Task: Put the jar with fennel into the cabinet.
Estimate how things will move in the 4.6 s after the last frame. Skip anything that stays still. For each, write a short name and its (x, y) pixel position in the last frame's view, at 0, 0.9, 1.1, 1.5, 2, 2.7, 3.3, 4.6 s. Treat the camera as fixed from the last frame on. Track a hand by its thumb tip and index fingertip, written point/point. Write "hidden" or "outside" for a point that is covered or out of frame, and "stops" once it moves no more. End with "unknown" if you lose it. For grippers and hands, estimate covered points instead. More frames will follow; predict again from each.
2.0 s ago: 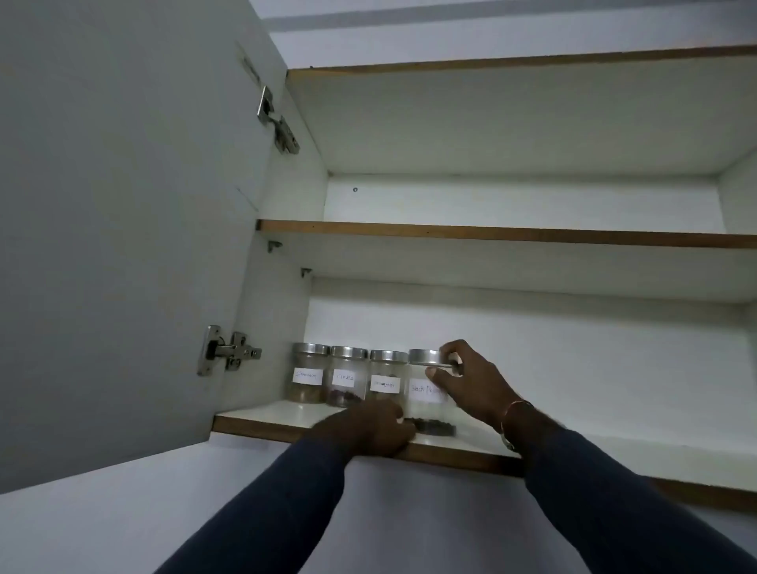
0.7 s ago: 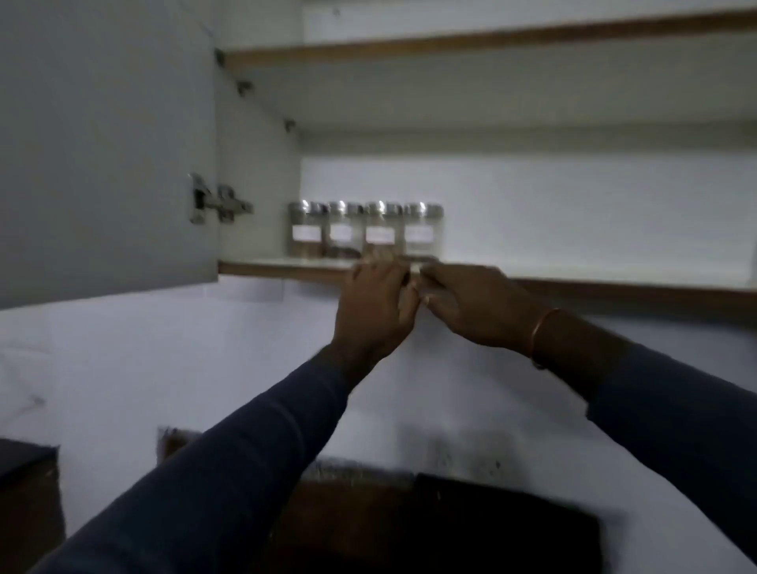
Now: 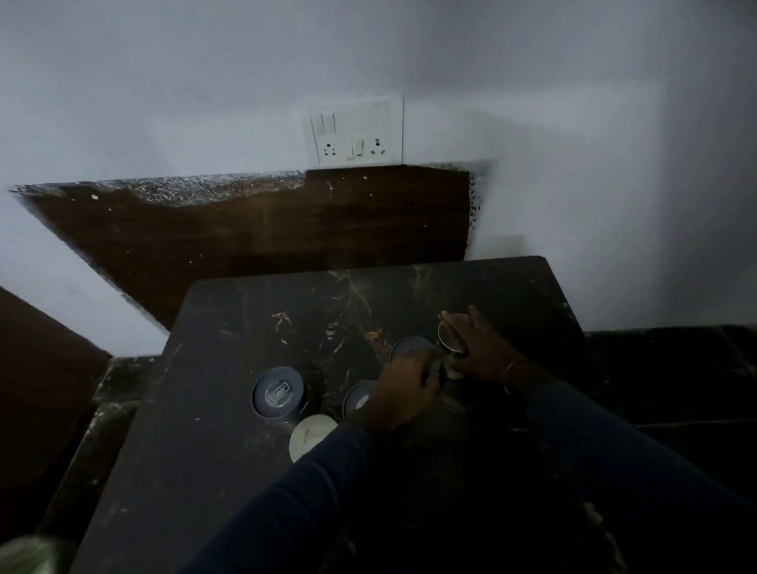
fennel jar with steel lid: (454, 347) (400, 319) (379, 324) (323, 271) outside outside outside hidden
left hand: (438, 371)/(442, 360) (374, 330)/(389, 326) (359, 338)/(364, 329) (305, 272)/(308, 265) outside outside outside (296, 427)/(306, 407)
right hand: (445, 365)/(445, 312) (413, 305)/(413, 276) (391, 306)/(396, 285) (318, 247)/(334, 226) unknown

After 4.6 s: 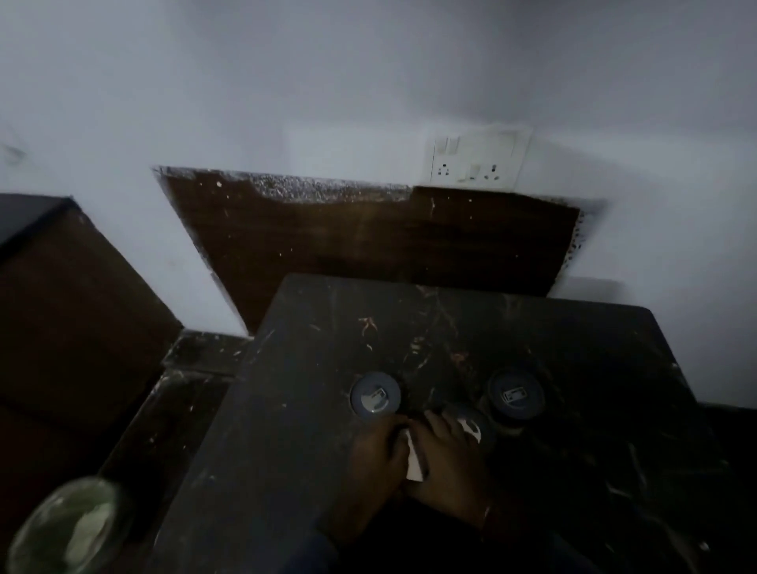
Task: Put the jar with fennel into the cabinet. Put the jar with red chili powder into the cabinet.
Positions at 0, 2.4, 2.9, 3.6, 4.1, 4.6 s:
red chili powder jar with steel lid: (412, 456) outside outside outside outside outside
left hand: (401, 437)/(410, 419) outside outside outside outside outside

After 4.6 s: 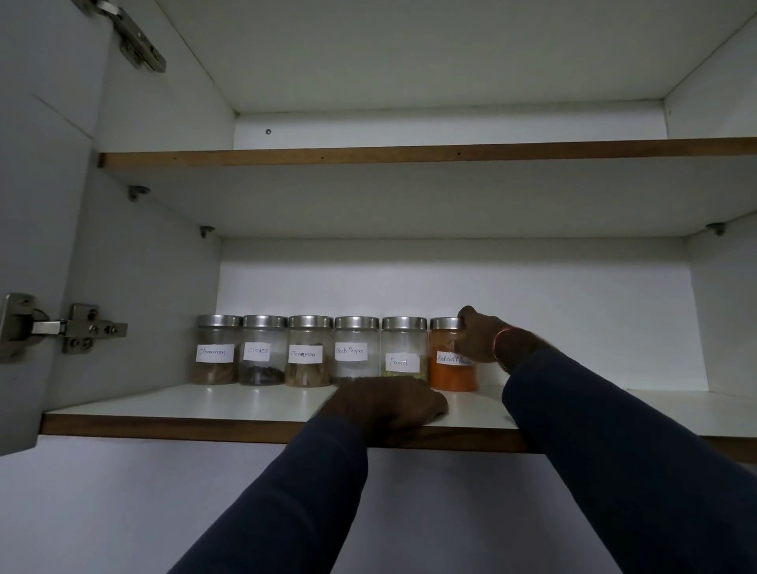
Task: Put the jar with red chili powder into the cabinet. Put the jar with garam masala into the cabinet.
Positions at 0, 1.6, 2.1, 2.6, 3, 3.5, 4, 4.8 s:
left hand: (430, 410)/(431, 404) (443, 395)/(432, 401) unknown
right hand: (453, 345)/(461, 326) (416, 329)/(414, 290) (354, 333)/(341, 321) (379, 310)/(370, 313) outside unknown

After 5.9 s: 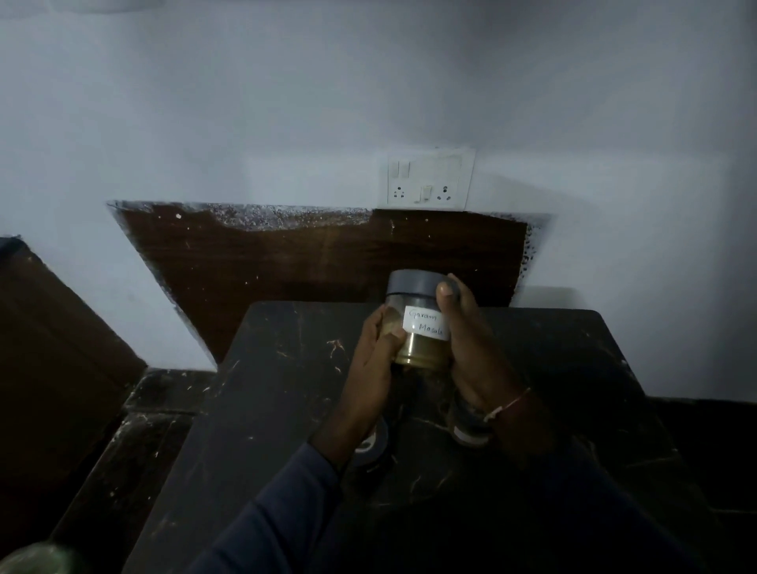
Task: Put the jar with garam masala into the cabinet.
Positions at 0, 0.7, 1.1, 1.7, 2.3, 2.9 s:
garam masala jar with gray lid: (420, 320) outside outside outside outside outside
left hand: (407, 329)/(397, 306) outside outside outside outside outside
right hand: (438, 286)/(444, 267) outside outside outside outside outside

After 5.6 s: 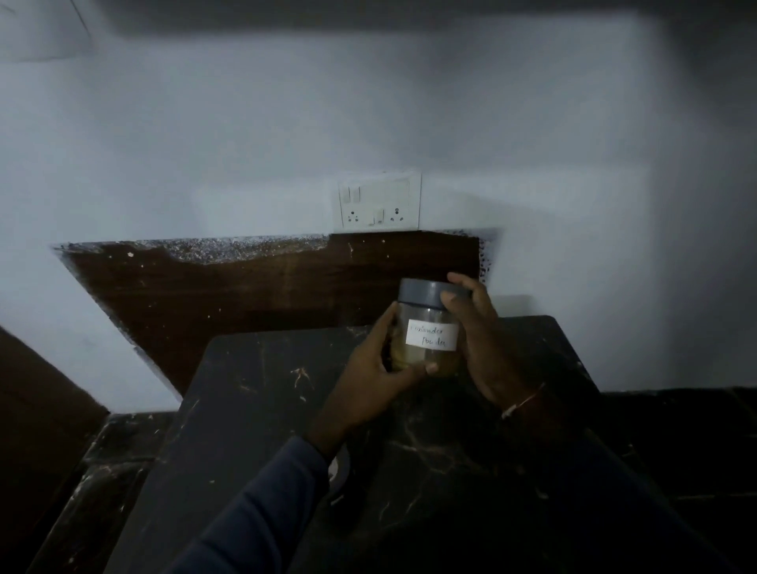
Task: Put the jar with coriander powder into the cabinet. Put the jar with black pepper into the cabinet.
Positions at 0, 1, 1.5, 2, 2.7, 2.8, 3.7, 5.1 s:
coriander powder jar with gray lid: (428, 328) outside outside outside outside outside outside outside
black pepper jar with gray lid: (336, 472) hidden hidden hidden hidden hidden hidden (328, 235)
left hand: (437, 370)/(405, 302) outside outside outside outside outside (390, 148)/(393, 117) (325, 217)/(337, 221)
right hand: (440, 290)/(447, 271) outside outside outside outside outside (397, 158)/(398, 127) (377, 193)/(357, 206)

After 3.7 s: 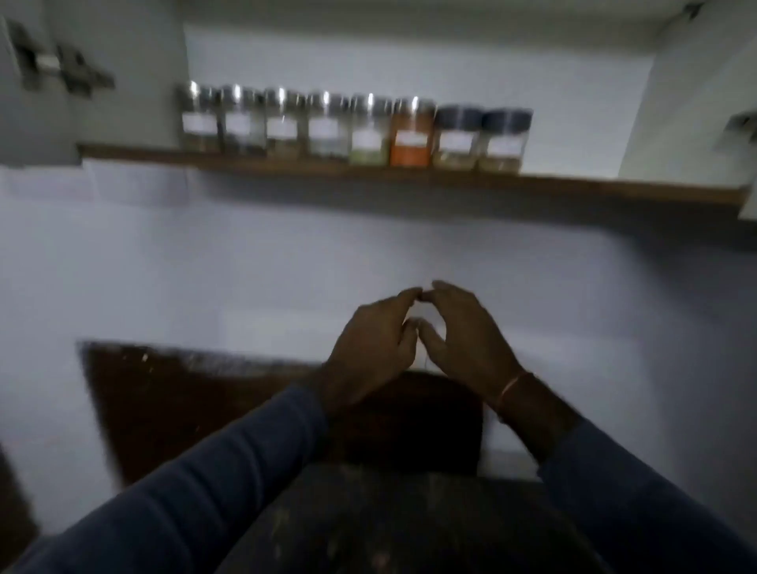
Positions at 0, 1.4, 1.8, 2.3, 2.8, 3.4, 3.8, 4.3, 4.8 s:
black pepper jar with gray lid: hidden (361, 412) (428, 294) (434, 251) (467, 201) (595, 72) (607, 97) (589, 132) (559, 141)
left hand: (413, 320)/(417, 293) (354, 378)/(360, 376) (390, 289)/(381, 266) (410, 262)/(402, 211) (455, 221)/(426, 170) (565, 160)/(532, 50) (535, 149)/(521, 167) (520, 165)/(494, 168) (518, 160)/(498, 166)
right hand: (417, 324)/(419, 298) (400, 363)/(379, 365) (473, 264)/(426, 266) (491, 225)/(449, 227) (535, 187)/(484, 188) (574, 109)/(597, 59) (571, 117)/(634, 58) (564, 145)/(602, 112) (543, 152)/(573, 124)

